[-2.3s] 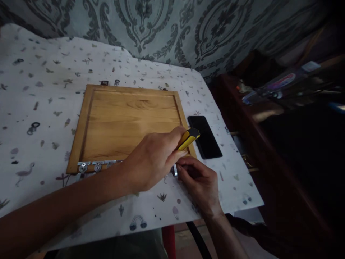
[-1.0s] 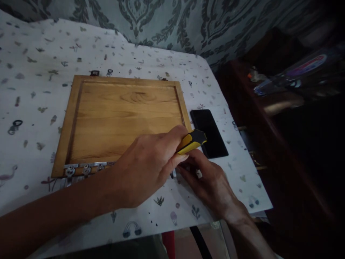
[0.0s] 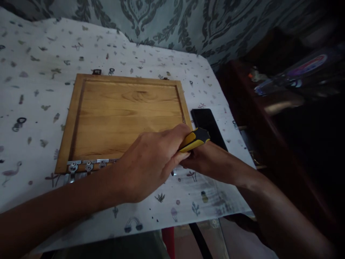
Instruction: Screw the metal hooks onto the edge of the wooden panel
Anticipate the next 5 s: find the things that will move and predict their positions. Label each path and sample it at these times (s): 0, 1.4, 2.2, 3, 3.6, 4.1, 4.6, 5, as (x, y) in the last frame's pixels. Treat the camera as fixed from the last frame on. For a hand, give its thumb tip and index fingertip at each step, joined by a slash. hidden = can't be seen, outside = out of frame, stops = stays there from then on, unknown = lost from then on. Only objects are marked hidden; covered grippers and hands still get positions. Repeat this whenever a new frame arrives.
left hand: (184, 149)/(189, 146) (180, 150)/(181, 148) (181, 150)/(182, 148) (184, 151)/(183, 148) (184, 149)/(182, 147) (182, 148)/(182, 146) (181, 148)/(183, 144) (181, 148)/(180, 146)
right hand: (172, 159)/(174, 156) (171, 171)/(174, 174) (176, 171)/(175, 163) unknown

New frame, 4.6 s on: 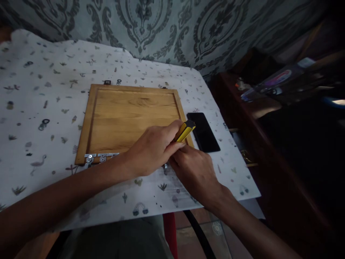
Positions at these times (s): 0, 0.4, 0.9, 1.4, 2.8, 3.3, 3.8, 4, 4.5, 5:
right hand: (175, 154)/(171, 157) (175, 154)/(169, 157) (187, 157)/(187, 159) (177, 163)/(174, 157) (176, 167)/(171, 168) (176, 166)/(171, 167) (177, 167)/(173, 168) (180, 165)/(178, 165) (181, 153)/(180, 150) (179, 154)/(177, 153)

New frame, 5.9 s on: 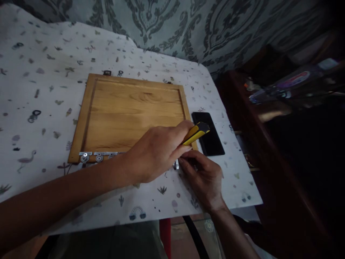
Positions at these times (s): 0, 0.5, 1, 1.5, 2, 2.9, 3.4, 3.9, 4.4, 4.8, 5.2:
yellow and black screwdriver: (192, 137) (193, 136) (193, 137) (193, 137) (193, 136) (192, 136) (191, 138) (189, 137) (187, 139) (195, 145) (192, 140)
left hand: (187, 145)/(191, 137) (187, 144)/(191, 137) (189, 145)/(190, 141) (186, 144)/(192, 137) (185, 144)/(191, 137) (186, 144)/(189, 141) (187, 145)/(189, 141) (185, 145)/(185, 144) (188, 147)/(186, 147) (184, 144)/(178, 147) (181, 142)/(177, 142)
right hand: (179, 157)/(176, 156) (180, 157)/(174, 158) (180, 158)/(175, 160) (180, 158)/(177, 163) (180, 159)/(176, 162) (179, 159)/(174, 159) (179, 158)/(172, 159) (180, 156)/(174, 156) (224, 155)/(224, 109) unknown

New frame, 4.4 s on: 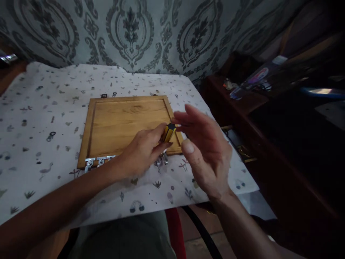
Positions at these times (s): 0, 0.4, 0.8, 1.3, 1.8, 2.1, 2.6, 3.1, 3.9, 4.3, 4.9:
yellow and black screwdriver: (168, 136) (169, 138) (167, 135) (170, 138) (171, 138) (171, 137) (201, 143) (197, 149) (186, 139) (180, 143) (176, 139)
left hand: (170, 143)/(168, 142) (168, 141)/(164, 144) (167, 141)/(164, 141) (169, 166)/(159, 147) (167, 161)/(160, 148) (167, 160)/(161, 148) (168, 163)/(160, 154) (166, 162)/(159, 153) (168, 163)/(159, 152) stops
right hand: (178, 139)/(177, 110) (161, 99)/(155, 129) (160, 98)/(153, 125) (158, 93)/(150, 122) (153, 96)/(148, 123) (158, 96)/(152, 123) (233, 94)/(202, 121) (220, 116)/(198, 134) (199, 120)/(177, 126) (183, 131)/(173, 120) (168, 122)/(175, 124)

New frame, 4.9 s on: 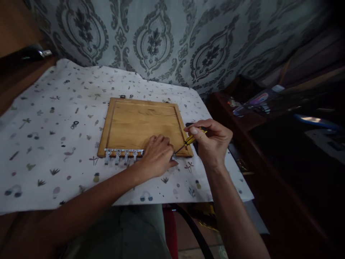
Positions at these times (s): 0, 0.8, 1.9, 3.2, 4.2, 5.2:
yellow and black screwdriver: (190, 140) (187, 141) (194, 142) (193, 138) (192, 142) (196, 144)
right hand: (187, 125)/(190, 128) (203, 115)/(194, 134) (211, 119)/(196, 137) (213, 121)/(192, 124) (201, 134)/(192, 130) (208, 138)/(196, 133)

